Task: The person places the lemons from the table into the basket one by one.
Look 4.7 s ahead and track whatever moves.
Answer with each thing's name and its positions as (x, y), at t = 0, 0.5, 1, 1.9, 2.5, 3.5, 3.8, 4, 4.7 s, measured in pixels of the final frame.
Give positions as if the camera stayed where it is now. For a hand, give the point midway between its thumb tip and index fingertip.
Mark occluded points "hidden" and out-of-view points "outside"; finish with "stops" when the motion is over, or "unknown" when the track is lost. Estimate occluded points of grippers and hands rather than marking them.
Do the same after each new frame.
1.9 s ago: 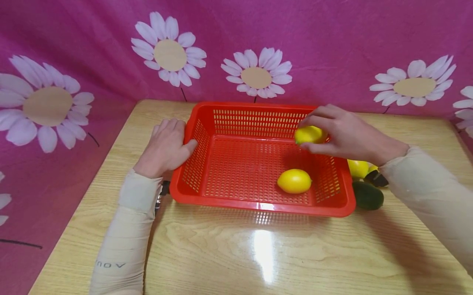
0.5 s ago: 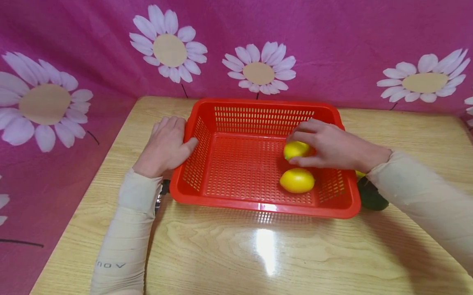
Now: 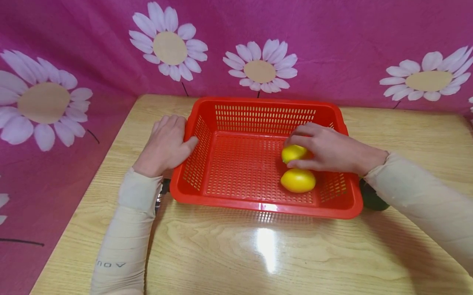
yellow lemon: (295, 154) (294, 156) (295, 159) (296, 165) (297, 168) stops
yellow lemon: (298, 181) (298, 181) (300, 185) (301, 190) stops
right hand: (289, 158) (288, 160) (288, 162) (288, 168) (288, 167) (289, 164) (291, 161) (291, 160) (303, 153)

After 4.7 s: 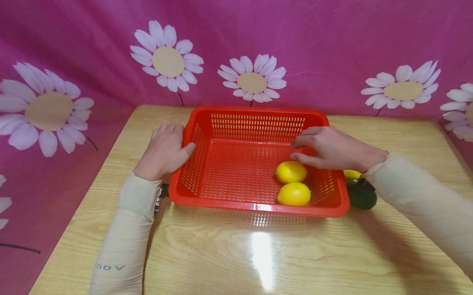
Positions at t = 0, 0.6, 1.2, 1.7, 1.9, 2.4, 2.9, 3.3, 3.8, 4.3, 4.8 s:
right hand: (294, 156) (301, 153) (309, 149) (320, 149) (325, 148) (339, 148) (345, 152) (349, 155) (353, 160) (357, 165) (358, 171)

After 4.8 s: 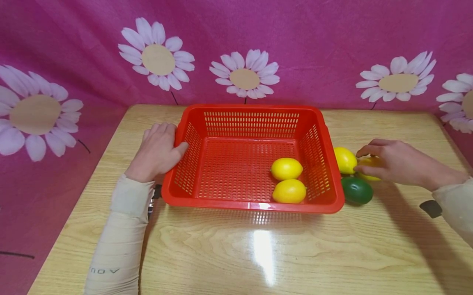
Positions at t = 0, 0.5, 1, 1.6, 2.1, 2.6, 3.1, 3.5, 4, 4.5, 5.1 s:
yellow lemon: (372, 170) (372, 170) (373, 170) (371, 168) (370, 168) (370, 168) (373, 165) (375, 160) (375, 154) (373, 148) (368, 144)
right hand: (353, 166) (354, 170) (355, 171) (354, 171) (352, 171) (354, 172) (356, 169) (359, 165) (360, 158) (358, 153) (354, 150)

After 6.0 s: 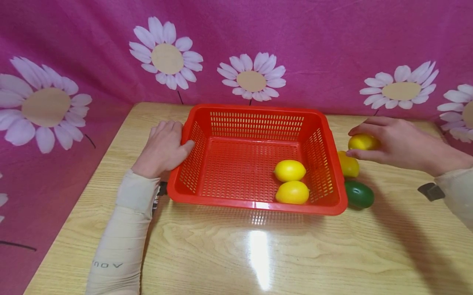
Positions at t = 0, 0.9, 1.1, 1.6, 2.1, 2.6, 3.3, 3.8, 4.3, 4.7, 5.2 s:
yellow lemon: (364, 143) (352, 138) (349, 137) (340, 134) (330, 132) (322, 130) (313, 130) (306, 132) (298, 136) (295, 137) (292, 139)
right hand: (349, 149) (338, 143) (336, 143) (327, 140) (317, 140) (310, 137) (302, 135) (295, 136) (289, 140) (286, 143) (283, 144)

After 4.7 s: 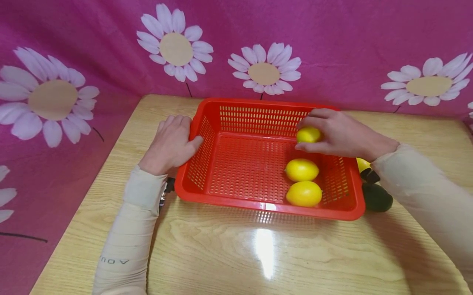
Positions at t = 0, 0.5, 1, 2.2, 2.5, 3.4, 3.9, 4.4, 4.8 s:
yellow lemon: (310, 135) (306, 137) (305, 138) (304, 144) (304, 146) (302, 148) (302, 148) (301, 142) (301, 142)
right hand: (299, 141) (295, 142) (295, 143) (294, 149) (294, 150) (295, 150) (296, 149) (301, 147) (309, 144)

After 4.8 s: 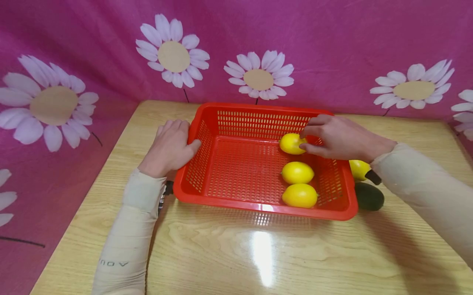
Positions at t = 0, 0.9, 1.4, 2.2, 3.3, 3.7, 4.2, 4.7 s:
right hand: (303, 146) (314, 141) (327, 141) (343, 143) (347, 153) (347, 157) (344, 161) (343, 165)

